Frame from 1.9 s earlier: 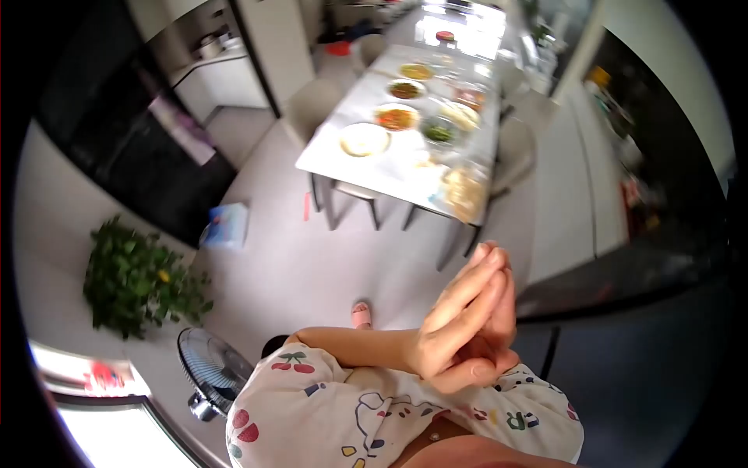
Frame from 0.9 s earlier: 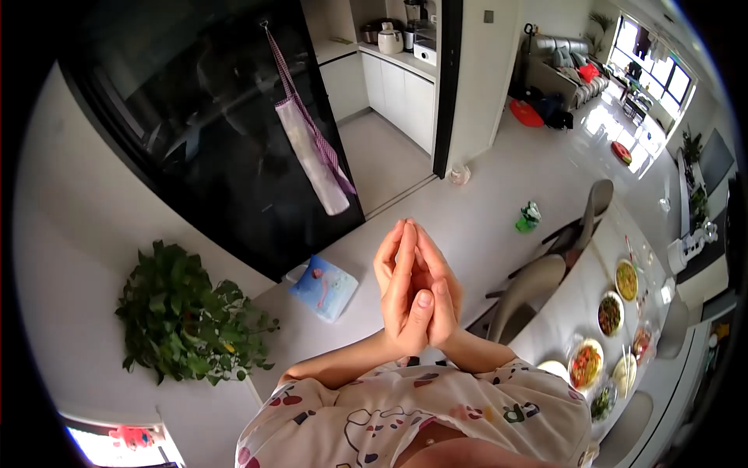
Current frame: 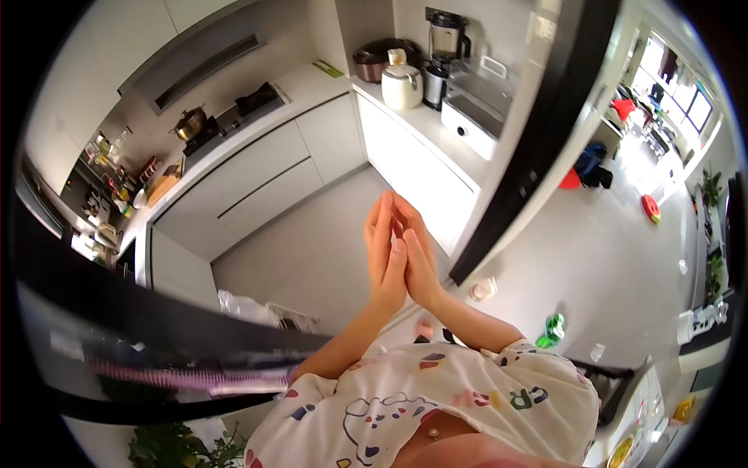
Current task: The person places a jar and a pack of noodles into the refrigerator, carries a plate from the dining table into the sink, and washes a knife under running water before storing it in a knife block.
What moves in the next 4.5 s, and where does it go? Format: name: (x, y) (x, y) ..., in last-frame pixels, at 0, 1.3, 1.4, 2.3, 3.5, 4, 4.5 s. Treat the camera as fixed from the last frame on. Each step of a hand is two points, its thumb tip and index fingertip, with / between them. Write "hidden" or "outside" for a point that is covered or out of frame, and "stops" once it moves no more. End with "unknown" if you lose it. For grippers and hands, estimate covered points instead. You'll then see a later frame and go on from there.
paper pack of dried noodles: (397, 57) (399, 60) (399, 59) (376, 94) outside hidden hidden
left hand: (396, 239)/(387, 199) (396, 64)/(394, 70) (397, 66)/(394, 70) (369, 101)/(376, 105) outside unknown
right hand: (407, 233)/(396, 200) (405, 68)/(405, 67) (400, 65)/(403, 66) (362, 102)/(373, 107) outside unknown

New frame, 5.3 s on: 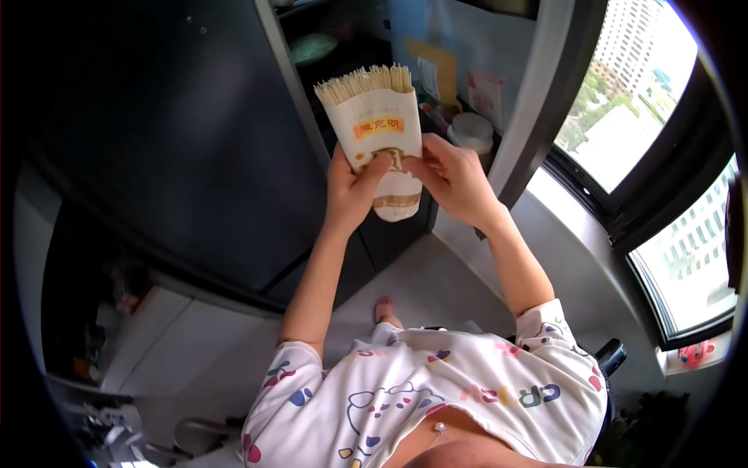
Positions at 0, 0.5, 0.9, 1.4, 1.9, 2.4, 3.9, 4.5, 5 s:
paper pack of dried noodles: (381, 139) (429, 56) (451, 68) (449, 66) (441, 51) (441, 51) hidden hidden hidden
dark grey refrigerator door with shelves: (503, 88) (503, 88) (503, 88) (503, 88) (535, 62) (452, 5) (320, 71) hidden hidden
left hand: (386, 157)/(375, 137) (436, 68)/(439, 60) (453, 74)/(448, 66) (447, 69)/(435, 62) (534, 111)/(526, 57) (457, 93)/(416, 44) (329, 224)/(258, 221) outside unknown
right hand: (407, 164)/(412, 153) (445, 76)/(453, 71) (461, 85)/(471, 87) (463, 90)/(467, 88) (581, 97)/(586, 94) (463, 92)/(480, 68) (284, 228)/(264, 233) outside unknown

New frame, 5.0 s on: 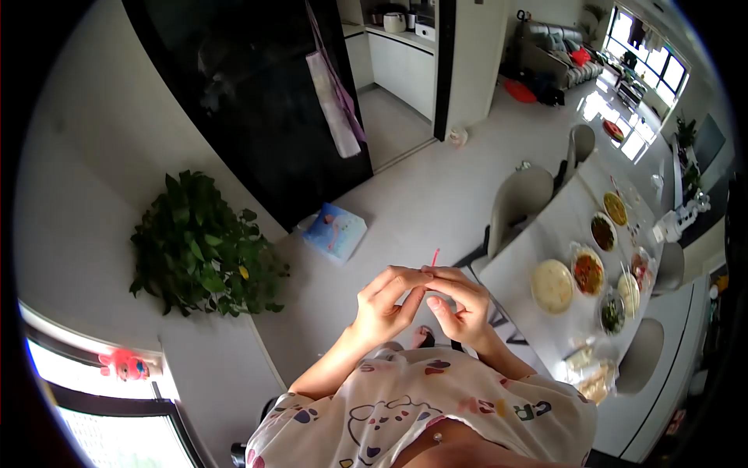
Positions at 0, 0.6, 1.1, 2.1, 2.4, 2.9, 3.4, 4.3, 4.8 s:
cream deep plate with orange floral pattern: (553, 287) (553, 287) (555, 285) (537, 284) (523, 196) (438, 104) (394, 57) (301, 43) (254, 55)
left hand: (420, 284)/(425, 277) (396, 89)/(399, 82) (532, 208)/(536, 213) (542, 245)/(548, 244) (516, 152)/(519, 150) (414, 77)/(417, 75) (375, 46)/(375, 46) (297, 42)/(291, 44) (253, 57)/(248, 60)
right hand: (429, 296)/(427, 278) (399, 98)/(400, 86) (549, 249)/(551, 251) (567, 294)/(566, 293) (562, 199)/(562, 198) (463, 86)/(462, 87) (413, 43)/(411, 45) (309, 31)/(306, 34) (257, 48)/(255, 51)

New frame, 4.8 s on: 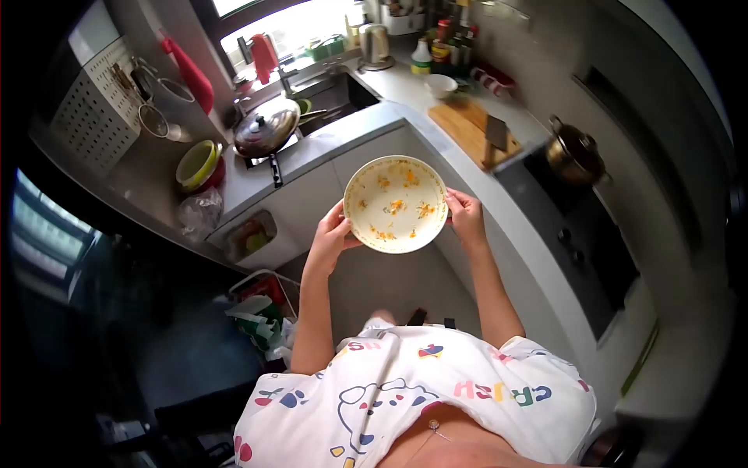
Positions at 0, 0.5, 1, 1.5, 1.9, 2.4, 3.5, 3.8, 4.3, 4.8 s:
cream deep plate with orange floral pattern: (396, 204) (365, 96) (340, 96) (338, 128) (335, 134) (335, 123) stops
left hand: (351, 217)/(354, 197) (343, 114)/(341, 109) (330, 106)/(323, 111) (329, 132)/(323, 145) (327, 141)/(324, 158) (353, 73)/(347, 80) (499, 145)/(499, 136) (510, 160)/(510, 150) (492, 137)/(492, 141) (486, 135)/(488, 141)
right hand: (448, 193)/(440, 187) (396, 87)/(393, 88) (358, 89)/(357, 93) (350, 119)/(350, 124) (346, 122)/(346, 127) (359, 68)/(351, 76) (502, 149)/(500, 142) (516, 160)/(512, 150) (490, 148)/(495, 148) (482, 138)/(484, 143)

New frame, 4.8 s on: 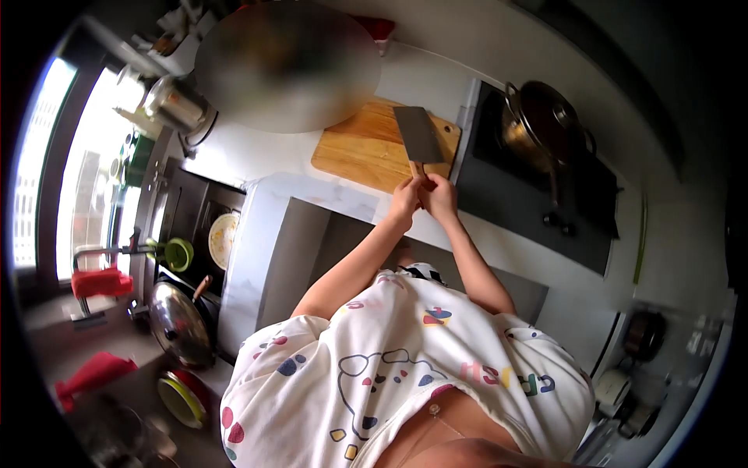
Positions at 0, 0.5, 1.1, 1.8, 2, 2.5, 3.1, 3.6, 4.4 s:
cleaver with wooden handle: (417, 140) (243, 194) (175, 293) (154, 279) (158, 264) (163, 265) (154, 245) (173, 254) (174, 272)
chrome swivel faucet spout: (84, 275) (82, 290) (80, 310) (80, 271) (83, 255) stops
chrome faucet lever: (134, 239) hidden hidden hidden hidden (141, 225) hidden hidden hidden
left hand: (420, 177)/(426, 180) (272, 244)/(276, 236) (178, 333)/(184, 325) (151, 319)/(158, 313) (151, 304)/(158, 297) (151, 299)/(160, 294) (152, 283)/(161, 280) (166, 295)/(154, 289) (171, 313)/(161, 310)
right hand: (415, 183)/(421, 184) (285, 257)/(277, 236) (76, 335)/(67, 324) (81, 288)/(69, 285) (71, 247)/(67, 248) (127, 238)/(130, 236) (151, 274)/(135, 261) (147, 223)/(150, 232) (147, 240)/(147, 248)

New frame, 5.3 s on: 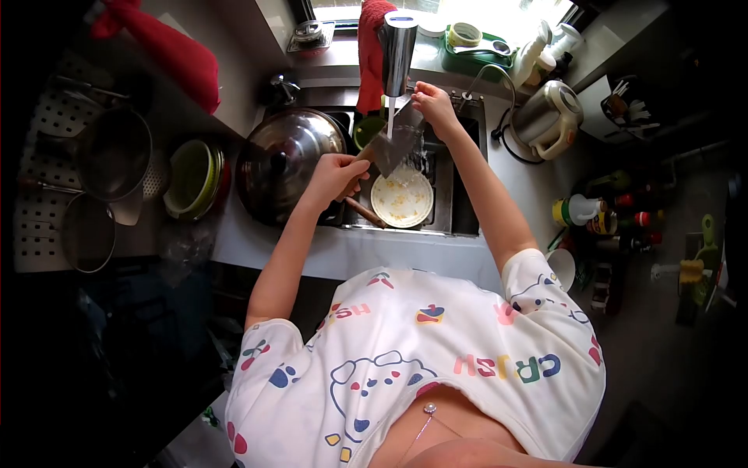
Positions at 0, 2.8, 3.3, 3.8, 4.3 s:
cleaver with wooden handle: (392, 140) hidden (653, 72) (634, 76) hidden

